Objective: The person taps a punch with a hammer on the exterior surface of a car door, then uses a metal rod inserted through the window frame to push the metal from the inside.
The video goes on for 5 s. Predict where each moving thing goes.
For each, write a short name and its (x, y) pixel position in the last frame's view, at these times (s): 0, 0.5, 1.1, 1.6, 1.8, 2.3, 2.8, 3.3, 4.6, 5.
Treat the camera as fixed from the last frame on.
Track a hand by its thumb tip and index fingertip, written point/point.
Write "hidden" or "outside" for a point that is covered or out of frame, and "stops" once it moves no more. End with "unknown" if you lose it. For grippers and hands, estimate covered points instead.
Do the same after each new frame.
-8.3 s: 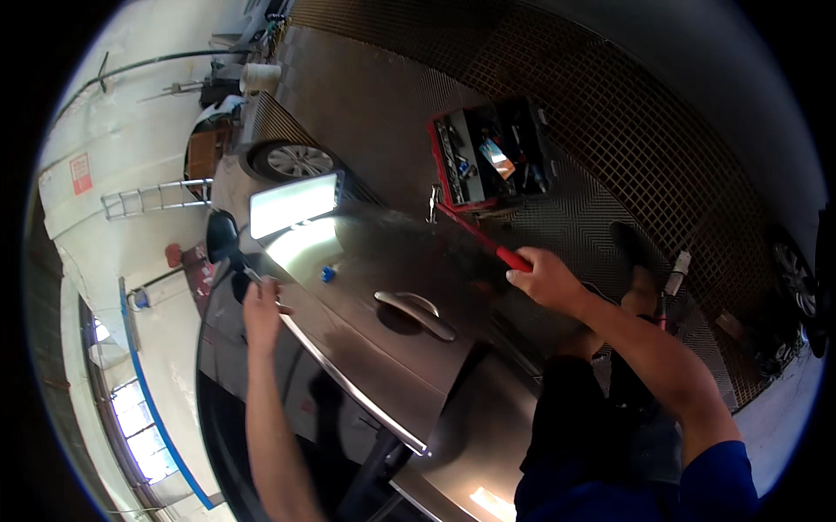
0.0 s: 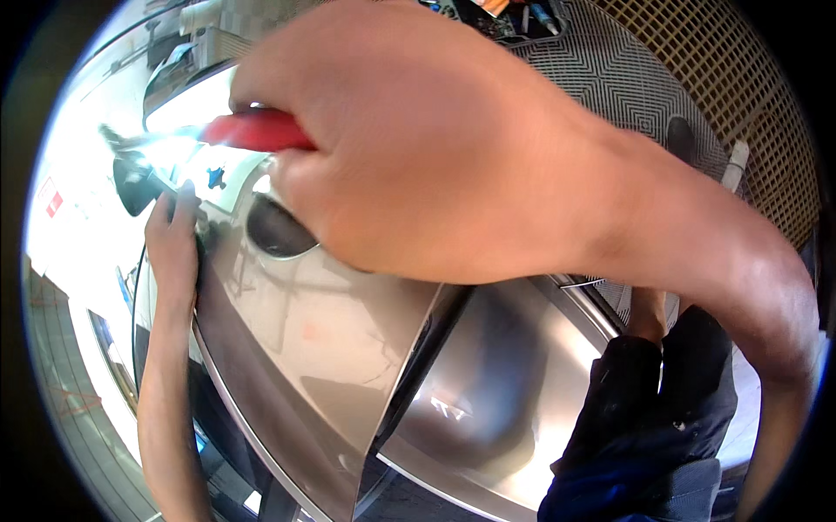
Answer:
red-handled hammer: (209, 133) (211, 19) (188, 18) (177, 86) (225, 138) outside (202, 75) (192, 58) (222, 127) (213, 62)
right hand: (305, 179)/(312, 162) (326, 156)/(303, 121) (288, 176)/(309, 136) (295, 197)/(314, 176) (323, 199)/(340, 183) (308, 161)/(312, 131) (311, 165)/(308, 111) (295, 191)/(282, 118) (316, 167)/(327, 138) (291, 162)/(318, 127)

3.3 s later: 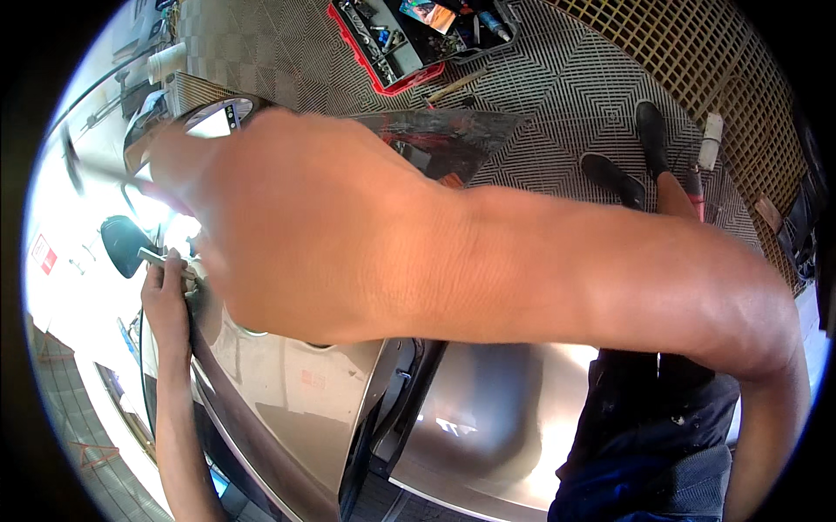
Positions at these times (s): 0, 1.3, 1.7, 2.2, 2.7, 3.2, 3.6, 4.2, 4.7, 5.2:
red-handled hammer: (137, 183) (172, 250) (149, 201) (170, 238) (125, 136) (129, 212) (110, 163) (120, 186) (159, 253) (131, 172)
slim metal punch: (163, 262) (158, 275) (153, 278) (160, 267) (146, 262) (138, 265) (130, 267) (151, 277) stops
right hand: (245, 281)/(225, 214) (247, 273)/(255, 239) (226, 275)/(246, 230) (249, 287)/(252, 257) (234, 284)/(231, 238) (248, 289)/(243, 254) (212, 293)/(204, 249) (230, 295)/(239, 257) (245, 301)/(254, 275) (244, 293)/(256, 256)

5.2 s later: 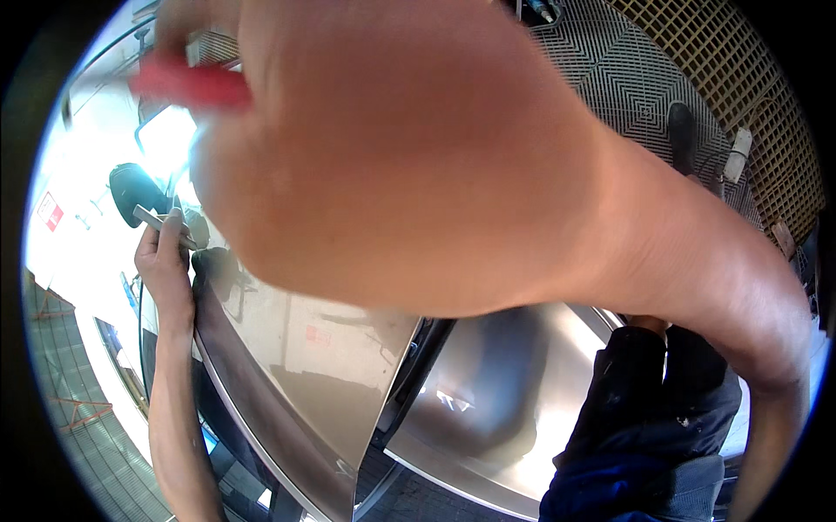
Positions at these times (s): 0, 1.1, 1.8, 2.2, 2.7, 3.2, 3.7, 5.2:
red-handled hammer: (154, 78) (143, 88) (197, 64) (230, 160) (219, 43) (198, 149) (197, 152) (183, 103)
right hand: (270, 228)/(287, 188) (296, 216)/(305, 187) (281, 213)/(294, 185) (272, 221)/(289, 189) (271, 232)/(285, 194) (248, 226)/(270, 184) (260, 226)/(281, 183) (287, 214)/(278, 161)

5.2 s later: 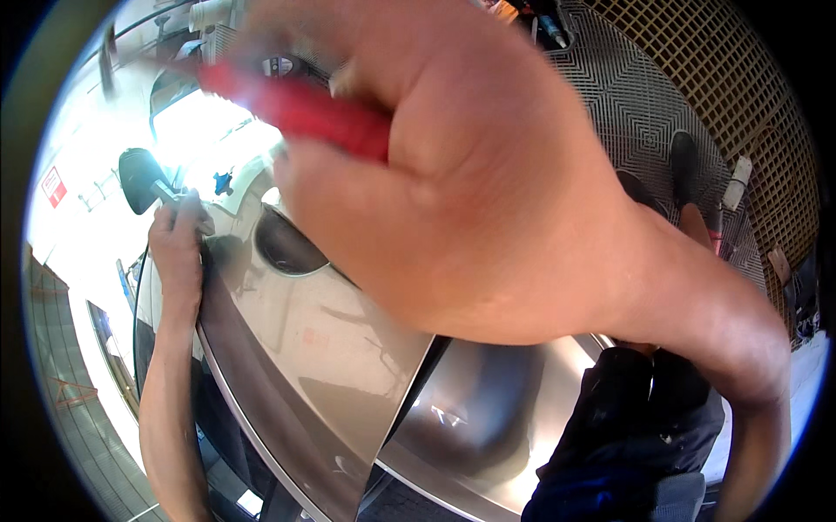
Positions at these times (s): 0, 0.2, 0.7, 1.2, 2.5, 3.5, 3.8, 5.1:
red-handled hammer: (235, 86) (232, 66) (231, 178) (215, 75) (233, 164) hidden hidden hidden
slim metal punch: (178, 202) (165, 216) (178, 209) (174, 211) (181, 208) (176, 220) (177, 221) (176, 213)
right hand: (329, 211)/(321, 159) (306, 219)/(297, 174) (280, 198)/(278, 160) (318, 201)/(315, 164) (325, 217)/(303, 178) unknown

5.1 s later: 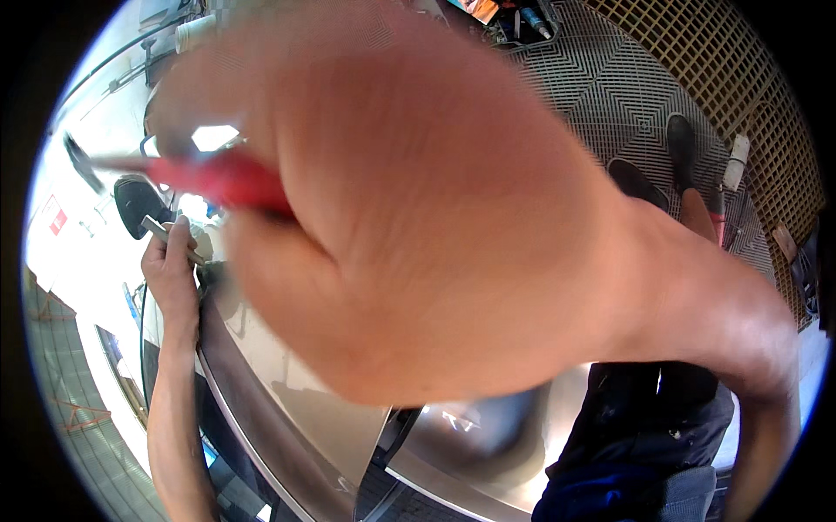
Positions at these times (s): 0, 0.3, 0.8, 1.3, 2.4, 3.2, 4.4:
red-handled hammer: hidden hidden (174, 125) (166, 115) (254, 88) (169, 189) (167, 131)
slim metal punch: (170, 239) (170, 241) (170, 238) (160, 233) (144, 237) (176, 213) (159, 230)
left hand: (180, 220)/(189, 242) (179, 222)/(189, 242) (177, 222)/(187, 239) (181, 221)/(190, 238) (151, 221)/(162, 228) (182, 215)/(187, 216) (163, 225)/(175, 229)

